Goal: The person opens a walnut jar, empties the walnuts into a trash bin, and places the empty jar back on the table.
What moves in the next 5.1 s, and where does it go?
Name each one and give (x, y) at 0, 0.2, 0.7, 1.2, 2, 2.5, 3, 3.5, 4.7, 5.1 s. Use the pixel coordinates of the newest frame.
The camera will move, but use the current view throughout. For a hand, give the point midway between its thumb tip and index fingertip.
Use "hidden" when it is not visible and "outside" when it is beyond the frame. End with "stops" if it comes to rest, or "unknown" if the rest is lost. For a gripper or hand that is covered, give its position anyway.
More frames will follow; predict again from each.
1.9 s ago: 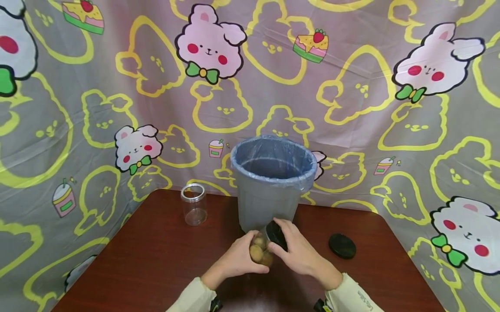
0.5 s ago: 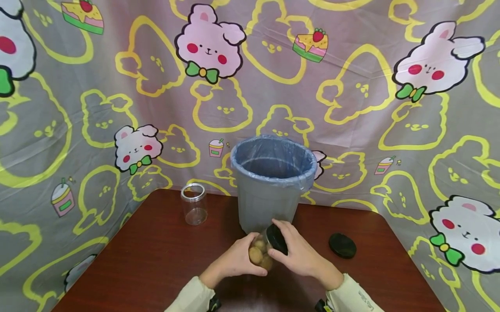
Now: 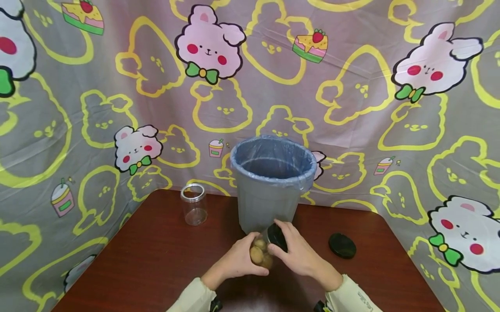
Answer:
clear plastic jar: (263, 249) (263, 249) (263, 253) (262, 253) (257, 250) (254, 248) (250, 247) (246, 246) (238, 244) (237, 243)
black round jar lid: (278, 238) (278, 239) (278, 242) (280, 240) (285, 238) (288, 239) (292, 240) (294, 242) (304, 256) (305, 259)
bunch of brown walnuts: (261, 254) (260, 255) (259, 258) (258, 258) (253, 254) (248, 252) (245, 251) (241, 249) (233, 247) (232, 247)
left hand: (266, 255) (265, 255) (265, 259) (264, 258) (256, 255) (251, 253) (247, 252) (243, 251) (235, 249) (234, 249)
right hand: (271, 233) (271, 234) (270, 238) (272, 236) (277, 235) (281, 236) (283, 238) (286, 239) (295, 253) (297, 256)

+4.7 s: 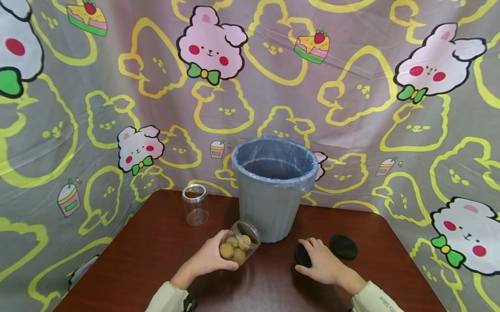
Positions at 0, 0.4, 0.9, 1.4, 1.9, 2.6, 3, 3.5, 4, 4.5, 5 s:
clear plastic jar: (239, 244) (238, 243) (237, 243) (236, 243) (236, 243) (237, 242) (238, 243) (238, 243) (235, 239) (233, 231) (232, 223)
black round jar lid: (305, 257) (307, 260) (309, 263) (311, 265) stops
bunch of brown walnuts: (234, 248) (233, 248) (231, 247) (231, 247) (231, 247) (232, 247) (232, 247) (233, 247) (230, 244) (228, 236) (227, 228)
left hand: (236, 250) (235, 249) (233, 248) (233, 248) (233, 248) (234, 248) (234, 248) (234, 248) (232, 245) (230, 237) (229, 228)
right hand: (296, 254) (298, 257) (300, 259) (301, 262) (301, 264) (301, 265) (301, 265) (301, 265) (302, 258) (306, 243) (310, 230)

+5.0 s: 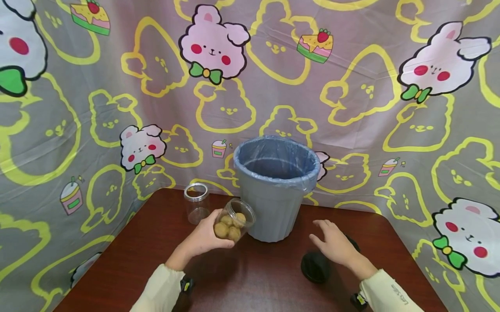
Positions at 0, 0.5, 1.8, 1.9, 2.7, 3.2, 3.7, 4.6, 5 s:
clear plastic jar: (234, 222) (230, 209) (222, 177) (222, 175) (232, 159) (236, 151) (238, 149) stops
bunch of brown walnuts: (229, 227) (226, 214) (218, 181) (218, 179) (228, 165) (231, 157) (233, 154) (237, 151) (238, 151)
left hand: (231, 228) (227, 215) (219, 182) (219, 179) (230, 166) (232, 160) (233, 157) (236, 154) (236, 150)
right hand: (311, 229) (318, 210) (320, 164) (319, 162) stops

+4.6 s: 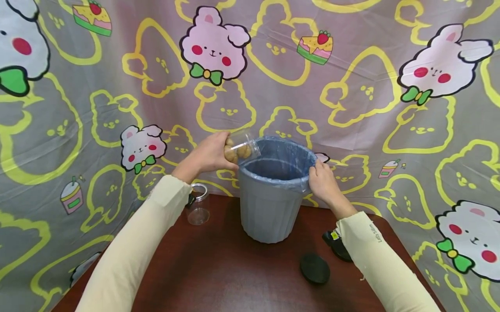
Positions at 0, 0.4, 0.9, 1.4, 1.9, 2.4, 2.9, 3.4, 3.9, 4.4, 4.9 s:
clear plastic jar: (239, 147) (239, 147) (238, 148) (238, 148) (239, 149) (241, 149) (243, 147) (246, 147) (247, 147) stops
bunch of brown walnuts: (237, 152) (237, 152) (237, 152) (237, 152) (238, 153) (242, 157) (247, 155) hidden hidden hidden hidden
left hand: (235, 154) (236, 150) (235, 152) (234, 149) (234, 152) (234, 151) (235, 146) (239, 144) (239, 144) (238, 137) (243, 136)

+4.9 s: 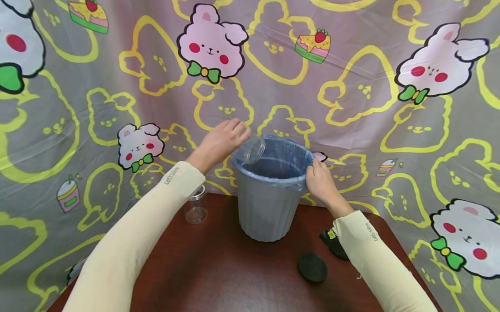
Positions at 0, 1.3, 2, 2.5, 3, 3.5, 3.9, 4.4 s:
clear plastic jar: (248, 146) (247, 143) (263, 149) (252, 144) (242, 145) (234, 145) (231, 145) (226, 147)
left hand: (241, 135) (240, 132) (256, 137) (245, 132) (234, 136) (227, 146) (225, 149) (220, 152)

